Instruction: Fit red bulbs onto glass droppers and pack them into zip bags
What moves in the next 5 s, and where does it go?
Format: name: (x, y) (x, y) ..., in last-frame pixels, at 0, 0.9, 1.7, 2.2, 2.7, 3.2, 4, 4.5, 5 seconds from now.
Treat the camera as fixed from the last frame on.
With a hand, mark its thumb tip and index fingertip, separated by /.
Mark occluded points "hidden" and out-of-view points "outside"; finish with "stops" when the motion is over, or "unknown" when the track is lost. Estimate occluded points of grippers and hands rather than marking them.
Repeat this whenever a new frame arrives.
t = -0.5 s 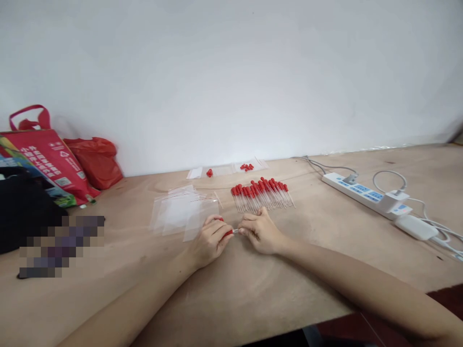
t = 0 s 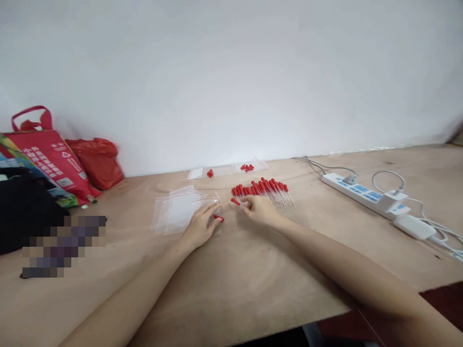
glass dropper with red bulb: (241, 203) (225, 199) stops
red rubber bulb: (218, 218) (211, 221) (217, 218) (223, 220) (226, 222) (227, 228) (230, 226) (232, 193) (229, 193)
glass dropper tube: hidden hidden (247, 223) (242, 219) (238, 221) (239, 226) (238, 226) (237, 201) (232, 203)
left hand: (222, 218)/(224, 206) (220, 221)/(218, 224) (218, 218)/(222, 217) (226, 222)/(227, 221) (228, 223)/(230, 221) (231, 228)/(231, 231) (232, 227)/(232, 230) (217, 221)/(211, 207) (219, 230)/(218, 223)
right hand: (243, 209)/(239, 206) (221, 200)/(226, 199) (256, 223)/(260, 219) (246, 218)/(249, 218) (242, 220)/(245, 221) (242, 223)/(245, 226) (240, 226)/(241, 230) (239, 201)/(240, 198) (231, 202)/(233, 203)

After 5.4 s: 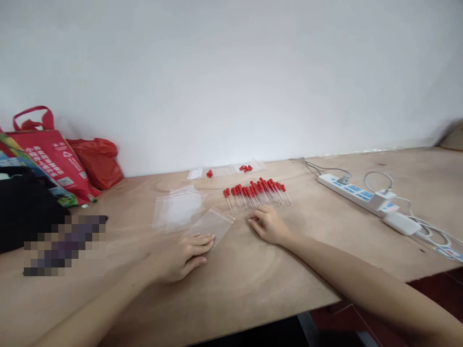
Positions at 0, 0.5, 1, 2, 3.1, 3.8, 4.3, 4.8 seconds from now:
clear zip bag: (212, 227) (230, 237) (229, 230) (235, 235) (233, 232) (235, 231) stops
glass dropper with red bulb: hidden hidden hidden hidden hidden (262, 208) (246, 226) (240, 231)
left hand: (208, 256)/(222, 243) (224, 238)/(227, 224) (238, 245)/(238, 222) (231, 243)/(233, 225) (227, 249)/(231, 228) (227, 248)/(228, 224) stops
right hand: (249, 220)/(248, 221) (252, 245)/(244, 231) (252, 260)/(236, 243) (257, 243)/(243, 222) unknown

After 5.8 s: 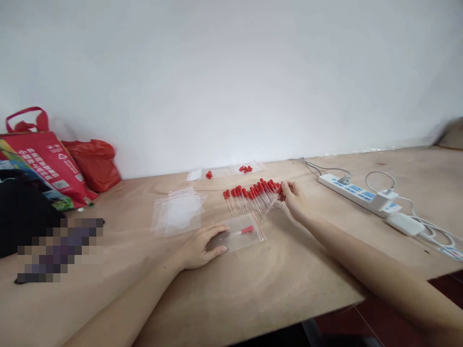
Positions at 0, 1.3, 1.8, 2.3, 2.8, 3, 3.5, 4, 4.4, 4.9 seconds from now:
glass dropper with red bulb: (276, 200) (241, 232) stops
glass dropper with red bulb: hidden hidden (266, 191) (273, 204) (254, 218) (252, 217) (239, 231) stops
glass dropper with red bulb: hidden hidden hidden hidden hidden hidden hidden (263, 191) (268, 192) (266, 206)
right hand: (283, 180)/(282, 187) (266, 195)/(265, 196) (264, 187)/(265, 190) (272, 201)/(281, 186) (259, 208)/(261, 206) (254, 216)/(258, 212) (257, 210)/(258, 214) (261, 196)/(262, 191) (266, 196)/(267, 183) (264, 203)/(271, 199)

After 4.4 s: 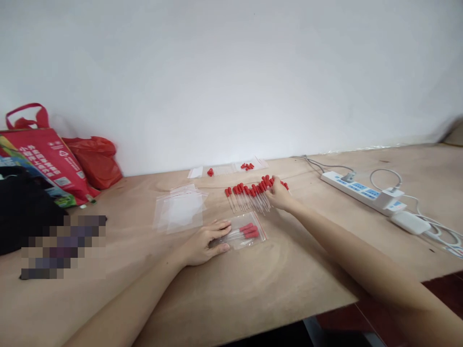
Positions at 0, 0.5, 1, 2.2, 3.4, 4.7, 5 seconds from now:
glass dropper with red bulb: (269, 190) (268, 203) (253, 216) (239, 223) stops
glass dropper with red bulb: hidden hidden hidden hidden (275, 198) (259, 215) (253, 219)
right hand: (267, 194)/(269, 181) (265, 201)/(273, 197) (257, 211)/(262, 209) (254, 227)/(251, 225) (270, 199)/(275, 179) (263, 206)/(266, 204) (252, 220)/(259, 217)

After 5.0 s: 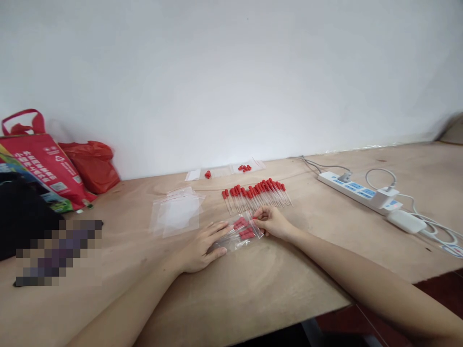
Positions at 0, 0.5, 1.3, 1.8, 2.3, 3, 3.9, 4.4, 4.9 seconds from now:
clear zip bag: (237, 232) (237, 233) (217, 263) (200, 193) (203, 205) stops
clear zip bag: hidden (179, 214) (179, 214) (179, 214) (179, 214) (174, 210) (230, 237) (231, 238) (234, 237)
glass dropper with red bulb: (250, 222) (238, 232) hidden hidden hidden hidden hidden hidden hidden
left hand: (225, 249)/(232, 228) (225, 250)/(232, 228) (230, 247)/(227, 240) (205, 197)/(202, 193) (194, 207)/(200, 203) (168, 205)/(167, 206) (241, 251)/(243, 227) (239, 249)/(239, 223) (232, 244)/(236, 225)
right hand: (249, 222)/(255, 219) (250, 213)/(254, 221) (232, 238)/(238, 238) (241, 231)/(245, 228) (241, 234)/(244, 230) (242, 236)/(245, 233) (252, 232)/(251, 235) (254, 266)/(235, 245) (254, 219)/(253, 221)

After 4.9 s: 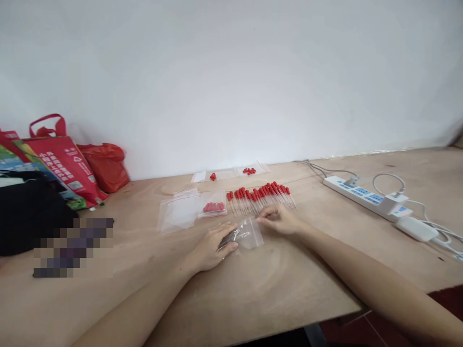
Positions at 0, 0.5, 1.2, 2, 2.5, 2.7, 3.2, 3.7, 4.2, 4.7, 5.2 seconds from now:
glass dropper with red bulb: hidden (258, 193) (266, 212) (250, 232) stops
glass dropper with red bulb: hidden hidden hidden hidden hidden (257, 198) (273, 193) (275, 209) (252, 225) (247, 231) (247, 231)
right hand: (258, 221)/(257, 223) (254, 191)/(255, 191) (273, 199)/(277, 204) (257, 229)/(262, 233) (263, 200)/(259, 200) (254, 197)/(254, 197) (271, 187)/(272, 184) (280, 197)/(285, 198) (257, 222)/(261, 221) (265, 202)/(263, 202) unknown

